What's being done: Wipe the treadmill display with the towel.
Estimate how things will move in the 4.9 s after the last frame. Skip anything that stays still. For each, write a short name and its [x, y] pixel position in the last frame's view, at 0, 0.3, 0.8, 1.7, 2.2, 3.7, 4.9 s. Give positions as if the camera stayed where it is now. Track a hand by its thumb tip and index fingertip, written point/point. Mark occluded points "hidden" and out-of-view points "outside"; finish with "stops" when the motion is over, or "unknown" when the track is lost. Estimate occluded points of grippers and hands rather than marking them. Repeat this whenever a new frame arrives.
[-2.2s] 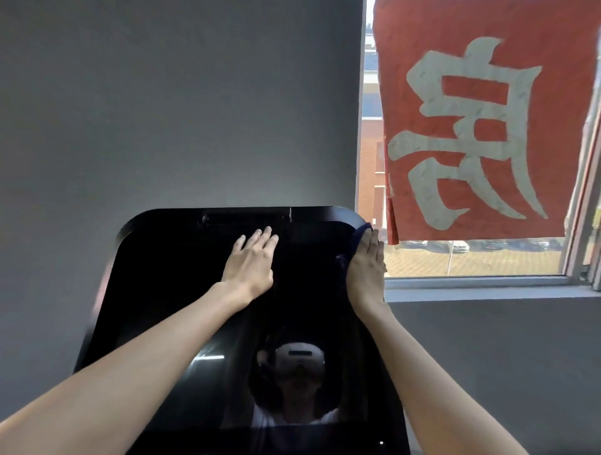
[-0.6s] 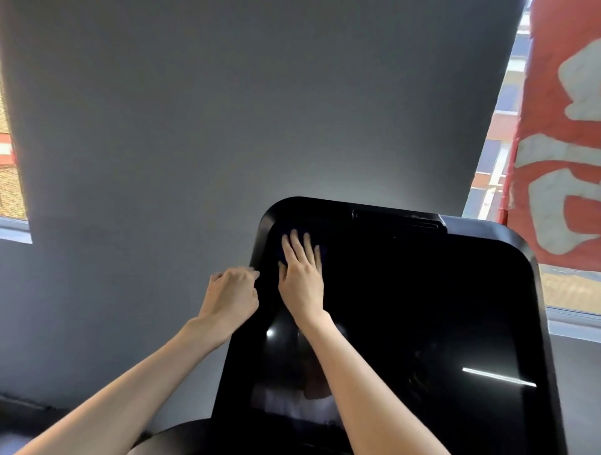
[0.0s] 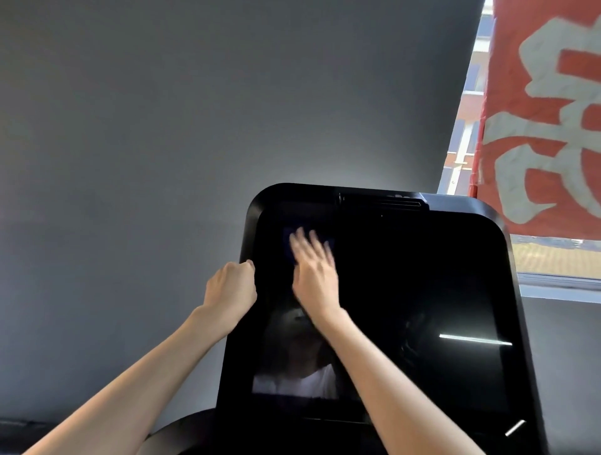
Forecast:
dark blue towel: [306, 243] [300, 246] [338, 237] [392, 244] [399, 271] [473, 253] [411, 301]
left hand: [239, 278]/[249, 266] [237, 278]/[246, 282] [241, 279]/[260, 282] [250, 286]/[269, 284] [250, 286]/[262, 283] [245, 311]/[245, 266] [255, 332]/[233, 302]
right hand: [300, 270]/[295, 237] [296, 266]/[292, 241] [333, 253]/[328, 229] [380, 261]/[377, 238] [394, 290]/[384, 270] [471, 261]/[470, 236] [407, 323]/[399, 294]

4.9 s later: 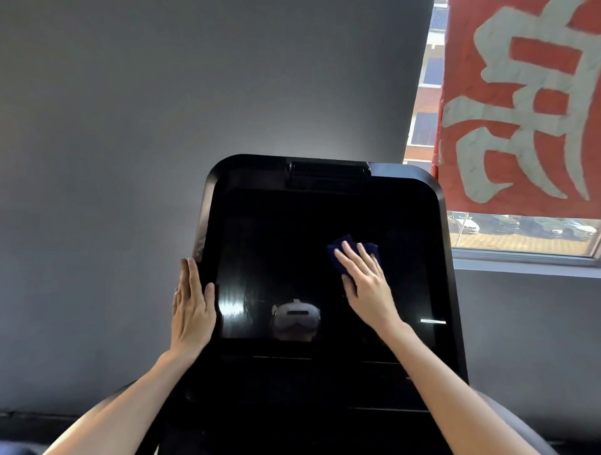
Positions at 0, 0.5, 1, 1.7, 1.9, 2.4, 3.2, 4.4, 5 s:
dark blue towel: [352, 254] [336, 247] [302, 232] [205, 220] [200, 254] [249, 210] [215, 261] [250, 318] [221, 308]
left hand: [209, 284]/[188, 257] [198, 288]/[182, 273] [193, 288]/[180, 275] [168, 286]/[156, 274] [145, 295]/[141, 285] [155, 295]/[158, 288] [193, 302]/[188, 303] [191, 312]/[172, 298] [185, 313]/[171, 295]
right hand: [349, 275]/[341, 248] [331, 264]/[327, 243] [293, 249]/[288, 227] [210, 237]/[195, 224] [206, 277]/[189, 271] [249, 227]/[236, 208] [229, 281]/[195, 268] [255, 351]/[230, 332] [234, 337]/[199, 318]

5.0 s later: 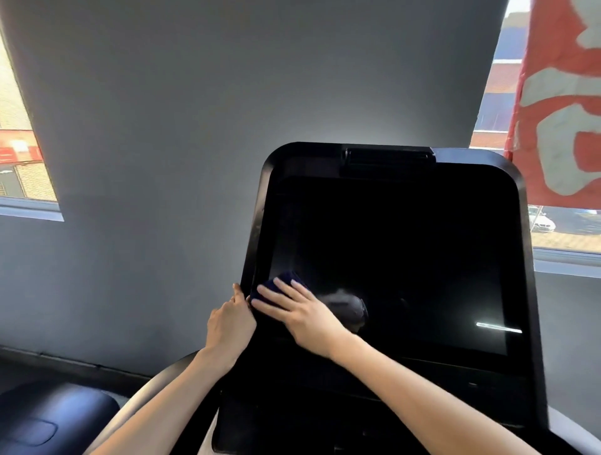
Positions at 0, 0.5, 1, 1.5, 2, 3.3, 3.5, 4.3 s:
dark blue towel: [275, 293] [332, 198] [360, 208] [369, 281] [365, 326] [500, 330] [443, 332] [468, 352]
right hand: [287, 321]/[256, 300] [321, 215]/[315, 189] [363, 227]/[348, 208] [378, 304]/[355, 290] [374, 361]/[345, 344] [479, 350]/[489, 320] [420, 356]/[436, 321] [448, 380]/[464, 343]

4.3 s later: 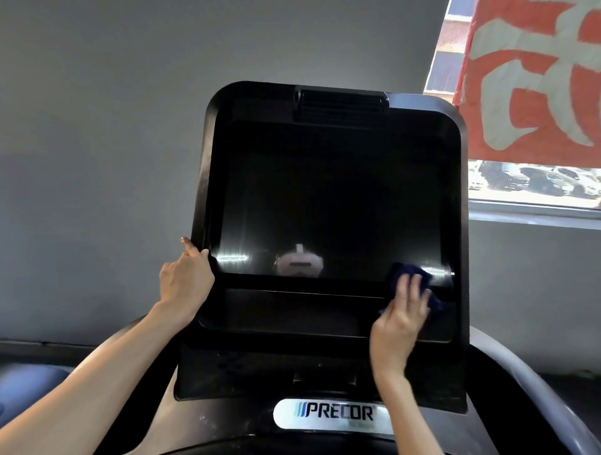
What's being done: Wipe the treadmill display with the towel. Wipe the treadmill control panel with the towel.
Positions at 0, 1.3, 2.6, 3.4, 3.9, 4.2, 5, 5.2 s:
dark blue towel: [411, 286] [222, 255] [345, 300] [379, 299] [392, 308] [444, 309] [465, 269] [464, 233]
left hand: [200, 249]/[179, 234] [173, 329]/[171, 297] [190, 330]/[199, 283] [207, 327]/[195, 280] [271, 329]/[272, 275] [285, 365]/[316, 318] [348, 323]/[347, 316] [349, 344]/[365, 306]
right hand: [393, 311]/[408, 279] [232, 275]/[200, 250] [323, 330]/[334, 291] [346, 316]/[371, 286] [384, 342]/[385, 300] [433, 338]/[438, 296] [457, 282]/[482, 259] [456, 242]/[479, 218]

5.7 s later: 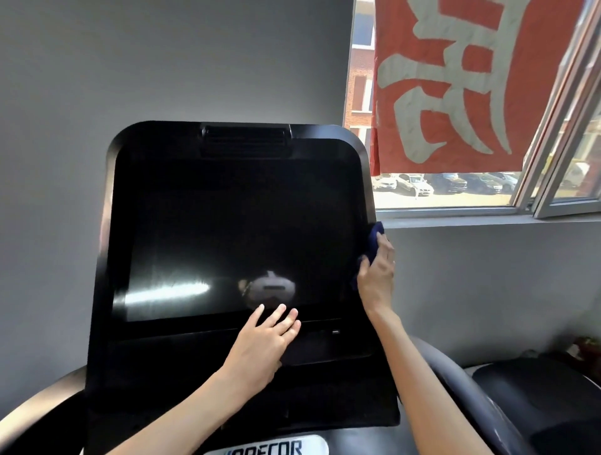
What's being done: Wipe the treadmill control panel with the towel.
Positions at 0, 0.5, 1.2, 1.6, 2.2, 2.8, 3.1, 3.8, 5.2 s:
dark blue towel: [373, 246] [365, 165] [383, 329] [354, 335] [309, 315] [120, 340] [135, 387] [90, 446] [109, 446]
left hand: [266, 396]/[290, 336] [277, 363]/[302, 313] [276, 364]/[302, 313] [274, 348]/[298, 312] [131, 365]/[145, 315] [40, 449]/[39, 392] outside/[38, 434] outside outside
right hand: [367, 257]/[380, 233] [358, 181]/[368, 158] [375, 352]/[388, 319] [364, 384]/[348, 327] [281, 345]/[303, 307] [118, 388]/[97, 343] [157, 412]/[106, 391] outside/[68, 446] outside/[95, 430]

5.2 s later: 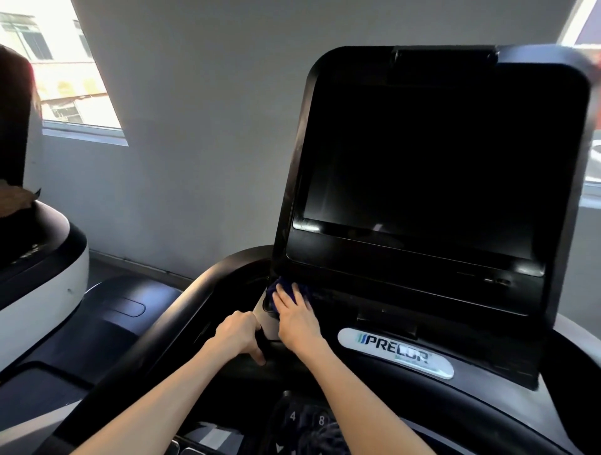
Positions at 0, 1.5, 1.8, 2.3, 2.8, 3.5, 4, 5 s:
dark blue towel: [285, 296] [366, 320] [390, 323] [407, 330] [355, 308] [422, 328] [446, 337] [466, 343]
left hand: [263, 364]/[252, 342] [319, 350]/[298, 324] [318, 350]/[296, 322] [321, 352]/[297, 322] [319, 351]/[299, 316] [321, 351]/[299, 316] [331, 343]/[303, 319] [329, 328]/[297, 319]
right hand: [285, 313]/[277, 283] [361, 318]/[358, 310] [382, 318]/[384, 316] [409, 328]/[407, 321] [344, 321]/[345, 294] [420, 347]/[414, 315] [437, 350]/[439, 320] [464, 364]/[465, 329]

